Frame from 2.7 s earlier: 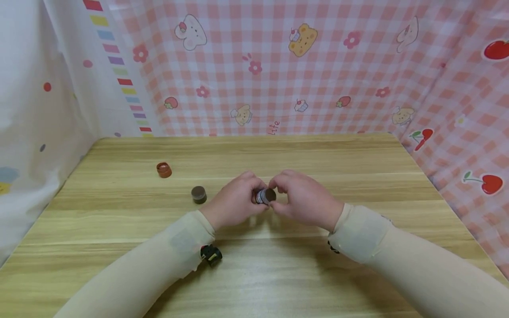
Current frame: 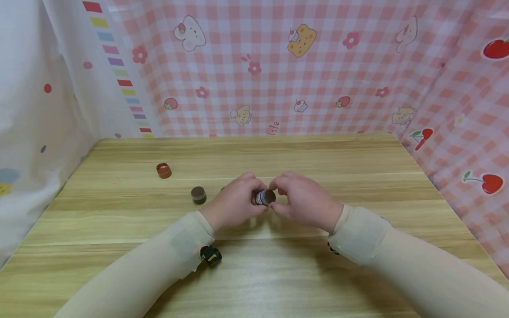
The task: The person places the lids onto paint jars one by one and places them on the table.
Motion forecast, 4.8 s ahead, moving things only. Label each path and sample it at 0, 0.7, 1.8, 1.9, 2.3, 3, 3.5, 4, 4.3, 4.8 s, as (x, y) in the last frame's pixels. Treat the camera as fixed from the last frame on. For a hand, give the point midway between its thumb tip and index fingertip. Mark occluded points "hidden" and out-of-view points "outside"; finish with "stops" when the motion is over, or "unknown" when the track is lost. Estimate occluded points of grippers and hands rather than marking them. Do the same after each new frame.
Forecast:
brown paint jar: (260, 198) (260, 197) (224, 168) (222, 167) (211, 167) (204, 174) stops
brown jar lid: (270, 196) (269, 196) (226, 165) (223, 164) (210, 162) (203, 169) stops
left hand: (266, 200) (266, 199) (231, 170) (229, 169) (217, 168) (207, 177) (208, 179) (210, 172) (209, 156) (188, 147)
right hand: (269, 198) (268, 199) (286, 176) (288, 176) (299, 175) (307, 174) stops

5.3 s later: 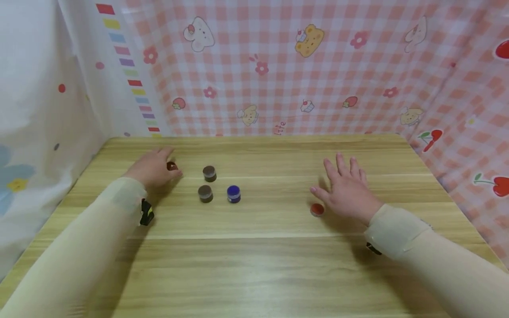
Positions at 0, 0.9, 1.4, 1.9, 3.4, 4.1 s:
red jar lid: (317, 209) (317, 209) (317, 208) (317, 207) (316, 207) (308, 194)
left hand: (181, 160) (178, 173) (178, 173) (178, 173) (177, 173) (186, 165)

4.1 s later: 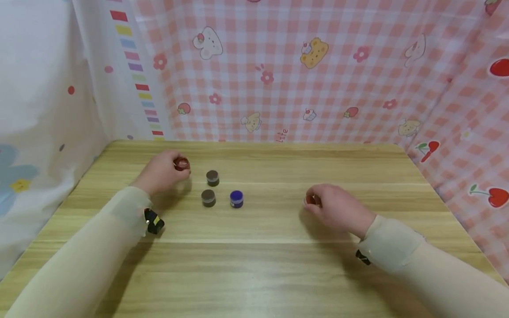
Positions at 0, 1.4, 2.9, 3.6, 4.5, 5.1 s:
red paint jar: (181, 165) (257, 193) (262, 203) stops
red jar lid: (310, 200) (276, 191) (272, 202) (274, 203) stops
left hand: (190, 169) (261, 197) (267, 207) stops
right hand: (303, 204) (270, 193) (267, 202) (268, 205) (271, 204) (271, 208)

